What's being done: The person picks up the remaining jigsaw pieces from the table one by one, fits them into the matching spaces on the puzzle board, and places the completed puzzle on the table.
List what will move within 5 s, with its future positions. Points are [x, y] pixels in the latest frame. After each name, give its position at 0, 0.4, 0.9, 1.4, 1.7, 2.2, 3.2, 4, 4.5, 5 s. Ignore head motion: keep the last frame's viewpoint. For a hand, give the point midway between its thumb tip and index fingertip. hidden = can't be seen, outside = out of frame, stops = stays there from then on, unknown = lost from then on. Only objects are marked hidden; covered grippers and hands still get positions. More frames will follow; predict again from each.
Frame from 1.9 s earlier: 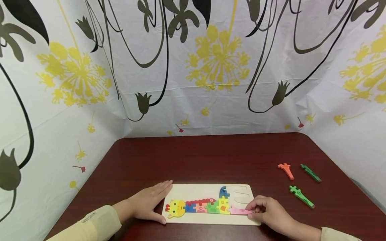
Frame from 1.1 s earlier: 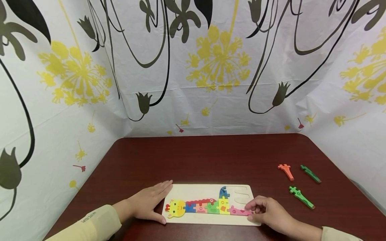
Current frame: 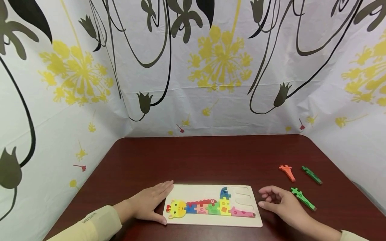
light green giraffe leg puzzle piece: [302, 198] [302, 198] [302, 198] [302, 198] [302, 198] [302, 199] [302, 199] [300, 197] [299, 195] [292, 189]
right hand: [262, 198] [277, 192] [303, 189] [313, 193] [311, 197] [310, 199] [309, 202] unknown

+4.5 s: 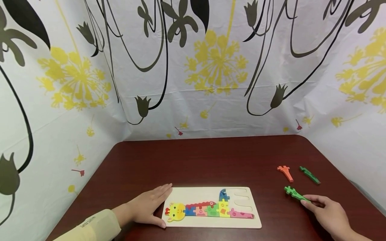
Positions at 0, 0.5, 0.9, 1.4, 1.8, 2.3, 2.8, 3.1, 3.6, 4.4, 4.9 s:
light green giraffe leg puzzle piece: [297, 195] [289, 188] [277, 186] [263, 188] [256, 188] [249, 191] [244, 196] [242, 199] [240, 202] [239, 204] [239, 205]
right hand: [304, 198] [297, 191] [284, 189] [270, 190] [264, 191] [257, 193] [252, 198] [250, 201] [247, 204] [246, 206] [245, 207]

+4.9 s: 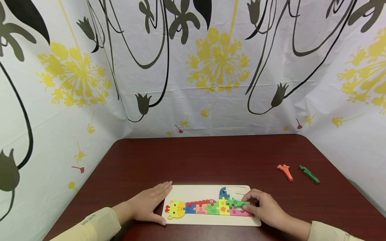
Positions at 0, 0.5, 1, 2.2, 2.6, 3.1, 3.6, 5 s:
right hand: [245, 205] [245, 207] [245, 207] [246, 200] [253, 185] [270, 171] [286, 166] [294, 175]

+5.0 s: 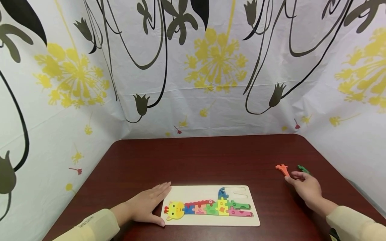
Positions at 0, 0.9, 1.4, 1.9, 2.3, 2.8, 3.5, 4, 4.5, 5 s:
orange giraffe leg puzzle piece: [284, 171] [285, 171] [284, 171] [284, 170] [285, 169] [279, 165] [263, 165] [253, 172] [244, 178] [238, 182]
right hand: [293, 174] [291, 175] [291, 176] [293, 175] [293, 174] [287, 168] [272, 168] [260, 175] [252, 180] [246, 185]

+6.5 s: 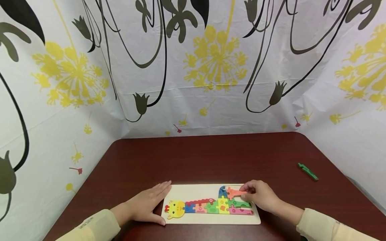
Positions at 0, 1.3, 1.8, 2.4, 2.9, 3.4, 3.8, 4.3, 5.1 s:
right hand: [244, 195] [244, 197] [244, 197] [244, 195] [244, 191] [253, 178] [266, 168] [286, 162] [315, 163]

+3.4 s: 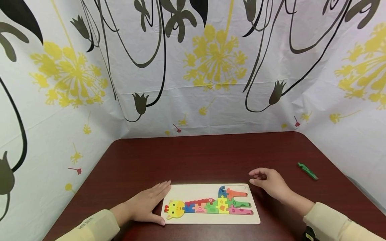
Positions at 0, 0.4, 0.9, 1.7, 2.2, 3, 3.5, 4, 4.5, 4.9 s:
right hand: [253, 178] [266, 168] [285, 161] [315, 162] [320, 167] [317, 173] [316, 174] [317, 174] [317, 174] [313, 171]

